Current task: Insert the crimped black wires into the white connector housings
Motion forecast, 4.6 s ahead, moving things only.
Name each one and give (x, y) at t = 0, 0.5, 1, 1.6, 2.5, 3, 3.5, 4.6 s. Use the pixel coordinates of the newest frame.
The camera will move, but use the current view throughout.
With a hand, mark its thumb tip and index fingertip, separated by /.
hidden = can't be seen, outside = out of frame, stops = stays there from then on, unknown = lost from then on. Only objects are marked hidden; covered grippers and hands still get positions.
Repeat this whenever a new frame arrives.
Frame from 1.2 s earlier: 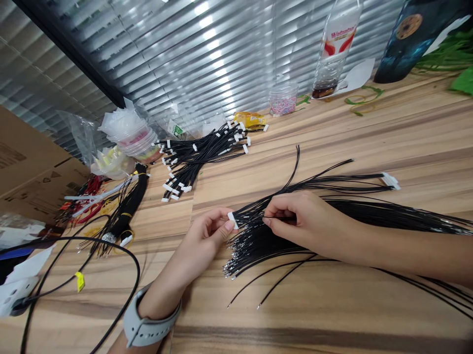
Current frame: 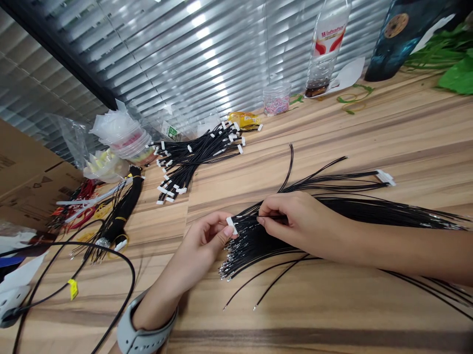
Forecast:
right hand: (265, 220)/(265, 228) (264, 219)/(270, 229) (264, 220)/(269, 229) (258, 219)/(264, 226) (260, 221)/(256, 225) (263, 245)/(261, 247) (261, 230)/(256, 236) (263, 219)/(264, 226)

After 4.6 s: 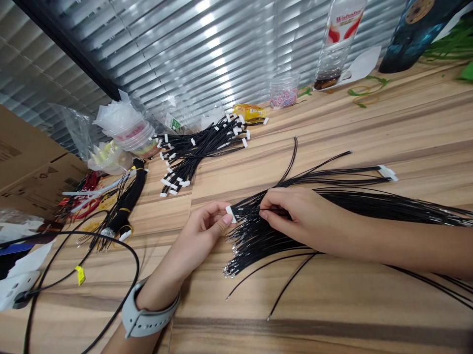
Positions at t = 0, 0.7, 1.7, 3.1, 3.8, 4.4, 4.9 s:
left hand: (238, 214)/(238, 215) (240, 216)/(239, 216) (243, 219)/(240, 219) (243, 220)/(243, 220) (243, 221)/(244, 220) (245, 220)/(245, 220) (248, 219)/(249, 222)
right hand: (267, 213)/(268, 220) (267, 214)/(268, 221) (272, 218)/(271, 225) (267, 219)/(269, 225) (263, 218)/(267, 223) (262, 218)/(268, 225) (258, 218)/(262, 224)

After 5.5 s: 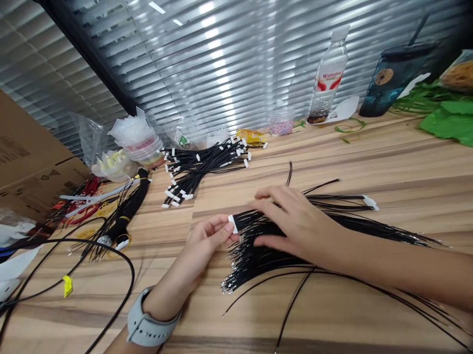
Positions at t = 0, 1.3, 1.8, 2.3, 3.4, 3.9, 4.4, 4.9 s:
black wire harness with white connectors: (310, 199) outside (376, 139) (366, 167) stops
black wire harness with white connectors: hidden hidden hidden hidden (267, 233) (270, 239) (286, 228) (278, 215)
bundle of loose crimped black wires: (340, 221) (334, 238) (338, 242) (319, 242) (307, 263) (304, 253) (318, 232) (330, 228)
left hand: (240, 223)/(241, 224) outside (361, 266)/(292, 189) (270, 259)/(286, 244) (218, 207)/(217, 208) (215, 221)/(214, 220) (233, 225)/(232, 221) (232, 233)/(229, 230)
right hand: (256, 237)/(249, 212) (273, 279)/(270, 265) (391, 139)/(369, 132) (248, 172)/(247, 161) (318, 217)/(307, 222) (314, 262)/(300, 249) (256, 266)/(253, 267) (251, 244)/(252, 255)

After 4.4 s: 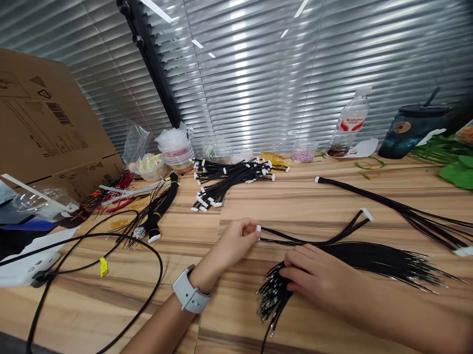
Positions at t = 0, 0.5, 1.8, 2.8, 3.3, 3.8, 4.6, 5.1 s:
black wire harness with white connectors: (318, 243) (310, 231) (318, 223) (319, 223) stops
bundle of loose crimped black wires: (344, 256) (353, 248) stops
left hand: (266, 233)/(264, 230) (264, 241)/(260, 238) (271, 244)/(271, 240) (275, 247)/(272, 243) (275, 247)/(274, 244) (275, 249)/(274, 246) (277, 253)/(280, 248) (275, 245)/(273, 241)
right hand: (289, 273)/(283, 276) (284, 253)/(284, 263) (292, 247)/(290, 254) (293, 248)/(293, 255) (293, 250)/(292, 256) (293, 248)/(294, 256) (291, 250)/(293, 259) (288, 250)/(283, 251)

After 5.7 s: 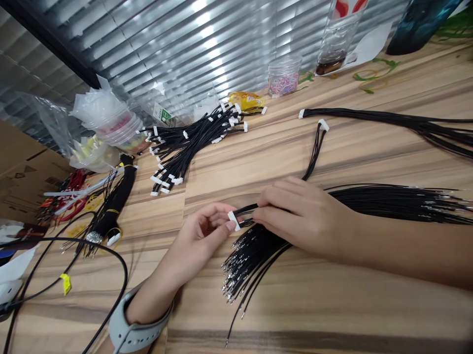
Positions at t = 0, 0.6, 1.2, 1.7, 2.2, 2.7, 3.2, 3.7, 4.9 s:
black wire harness with white connectors: (305, 177) (305, 182) (303, 186) (311, 191) (293, 190) (301, 184) (303, 185) (302, 186) (306, 188)
left hand: (241, 221)/(241, 214) (245, 228)/(247, 217) (245, 228)/(249, 218) (250, 232)/(255, 221) (232, 217)/(232, 210) (235, 220)/(235, 214) (245, 227)/(244, 220) (244, 229)/(245, 219) (248, 232)/(250, 223)
right hand: (260, 214)/(262, 218) (264, 223)/(262, 225) (261, 225)/(261, 231) (262, 226)/(260, 230) (262, 255)/(261, 257) (263, 218)/(262, 224) (264, 217)/(265, 227) (264, 224)/(267, 233) (265, 221)/(265, 231)

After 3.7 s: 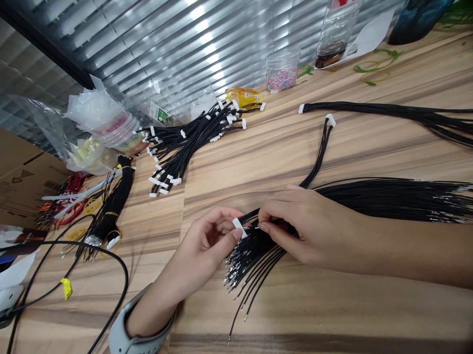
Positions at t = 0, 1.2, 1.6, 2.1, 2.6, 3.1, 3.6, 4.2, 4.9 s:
left hand: (245, 229)/(245, 219) (250, 232)/(251, 223) (253, 231)/(252, 225) (251, 232)/(250, 222) (252, 231)/(252, 225) (254, 234)/(255, 228) (243, 222)/(243, 211) (244, 224)/(246, 214) (250, 231)/(254, 221)
right hand: (265, 224)/(269, 233) (266, 221)/(267, 232) (267, 223)/(270, 233) (268, 220)/(268, 229) (265, 223)/(268, 231) (266, 228)/(264, 238) (261, 219)/(257, 222) (264, 220)/(265, 225) (263, 225)/(266, 232)

